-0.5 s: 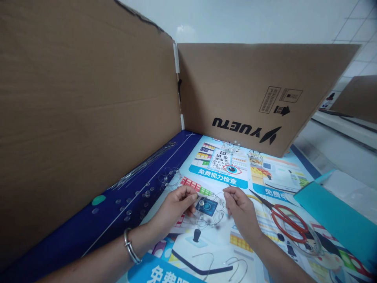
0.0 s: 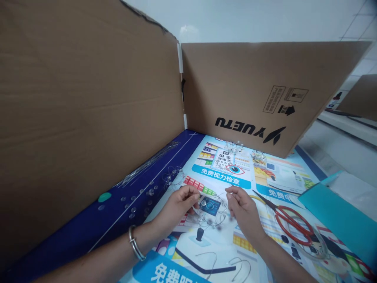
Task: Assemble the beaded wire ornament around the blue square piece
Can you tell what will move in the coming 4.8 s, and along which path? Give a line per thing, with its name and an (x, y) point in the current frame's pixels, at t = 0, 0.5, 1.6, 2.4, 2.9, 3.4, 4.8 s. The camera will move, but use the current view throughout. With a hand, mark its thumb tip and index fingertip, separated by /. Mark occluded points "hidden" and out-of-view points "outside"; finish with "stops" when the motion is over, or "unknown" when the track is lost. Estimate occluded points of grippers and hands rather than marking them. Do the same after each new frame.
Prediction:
clear beaded wire ornament: (211, 214) (210, 212) (220, 219) (216, 217) (217, 210) (217, 211) (215, 207)
left hand: (199, 195)/(198, 198) (198, 195)/(198, 196) (209, 203)/(208, 208) (220, 192)/(218, 197) (217, 192)/(214, 197) (215, 191)/(213, 196) (214, 185)/(211, 192)
right hand: (230, 195)/(227, 192) (228, 195)/(225, 194) (234, 194)/(230, 193) (228, 193)/(221, 205) (231, 194)/(227, 195) (234, 192)/(230, 191) (231, 195)/(226, 196)

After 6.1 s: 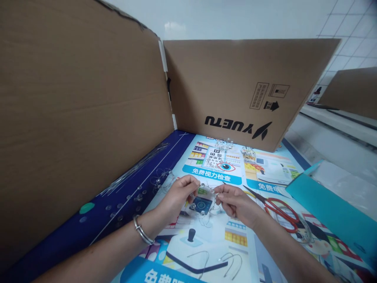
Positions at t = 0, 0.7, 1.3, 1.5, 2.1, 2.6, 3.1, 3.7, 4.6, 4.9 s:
clear beaded wire ornament: (204, 204) (205, 203) (207, 209) (207, 209) (201, 199) (200, 199) (200, 199) (202, 203) (214, 205) (211, 214)
left hand: (200, 182)/(198, 188) (200, 184)/(198, 190) (211, 190)/(209, 194) (211, 190)/(209, 195) (200, 179)/(198, 188) (199, 180)/(197, 187) (197, 180)/(196, 186) (199, 181)/(191, 193) (223, 189)/(221, 198) (219, 198)/(212, 204)
right hand: (220, 194)/(216, 192) (219, 195)/(217, 190) (215, 198)/(213, 193) (215, 198)/(213, 193) (215, 198)/(213, 197) (216, 199)/(213, 201) (217, 193)/(217, 199) (219, 193)/(217, 199) (223, 192)/(223, 198) (222, 194)/(222, 198)

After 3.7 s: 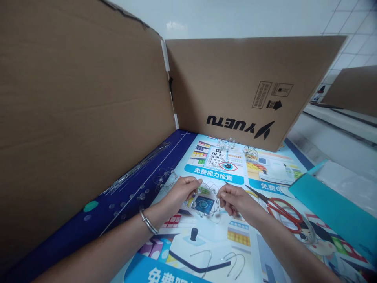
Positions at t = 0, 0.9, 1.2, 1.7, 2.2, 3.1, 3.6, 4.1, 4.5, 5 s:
clear beaded wire ornament: (205, 202) (217, 204) (214, 213) (211, 217) (211, 212) (213, 213) (214, 214) (213, 216) (212, 215) (212, 213)
left hand: (202, 180)/(194, 192) (226, 188)/(224, 197) (222, 198)/(215, 203) (215, 195)/(208, 203) (211, 191)/(205, 200) (209, 192)/(205, 200) (210, 193)/(207, 199) (213, 195)/(212, 193) (211, 194)/(211, 191) (211, 193)/(210, 189)
right hand: (221, 193)/(220, 198) (226, 191)/(226, 197) (225, 193)/(225, 197) (223, 188)/(218, 197) (225, 201)/(217, 199) (227, 186)/(220, 197) (224, 188)/(221, 199) (221, 191)/(220, 202) stops

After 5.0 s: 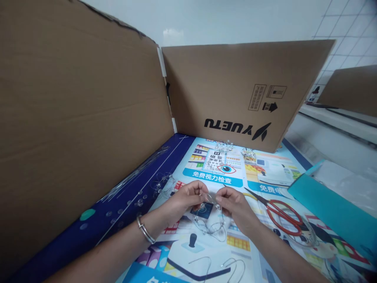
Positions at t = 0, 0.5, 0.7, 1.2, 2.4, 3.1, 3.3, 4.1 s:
clear beaded wire ornament: (210, 218) (208, 218) (208, 217) (210, 219) (209, 219) (207, 213) (207, 211) (202, 207)
left hand: (209, 197)/(207, 193) (210, 198)/(210, 196) (210, 199)/(209, 196) (210, 199)/(209, 196) (213, 202)/(210, 198) (206, 194)/(205, 191) (204, 190)/(203, 190) (202, 187)/(201, 186)
right hand: (218, 197)/(219, 199) (216, 198)/(217, 199) (216, 198)/(217, 199) (217, 197)/(219, 199) (216, 196)/(217, 198) (219, 191)/(214, 198) (220, 192)/(214, 197) (215, 206)/(212, 191)

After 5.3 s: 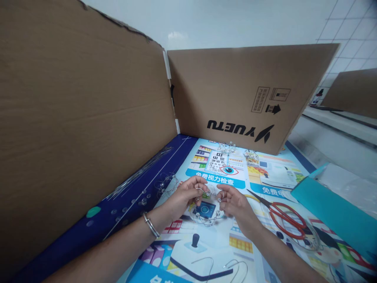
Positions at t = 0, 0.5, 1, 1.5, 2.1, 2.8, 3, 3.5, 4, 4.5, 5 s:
clear beaded wire ornament: (206, 207) (206, 207) (207, 210) (208, 211) (208, 213) (209, 213) (209, 212) (209, 211) (210, 214) (212, 216) (212, 218)
left hand: (204, 191)/(206, 184) (204, 190)/(205, 184) (207, 190)/(205, 186) (207, 194)/(205, 190) (209, 191)/(210, 189) (211, 193)/(209, 190) (210, 192)/(208, 187) (210, 193)/(209, 187) (210, 197)/(207, 196) (210, 199)/(205, 199) (211, 203)/(203, 202)

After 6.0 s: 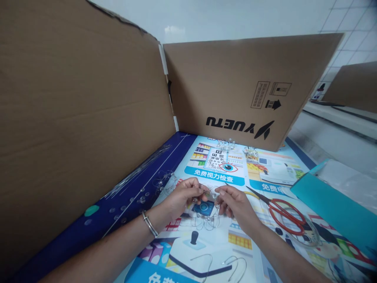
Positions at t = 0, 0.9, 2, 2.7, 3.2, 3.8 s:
left hand: (204, 191)/(198, 191) (202, 189)/(197, 190) (208, 194)/(205, 193) (207, 191)/(205, 190) (202, 185)/(200, 185) (202, 185)/(199, 185)
right hand: (222, 191)/(217, 193) (220, 193)/(218, 190) (218, 196)/(216, 191) (217, 197)/(214, 193) (214, 204)/(213, 191) (217, 199)/(217, 187)

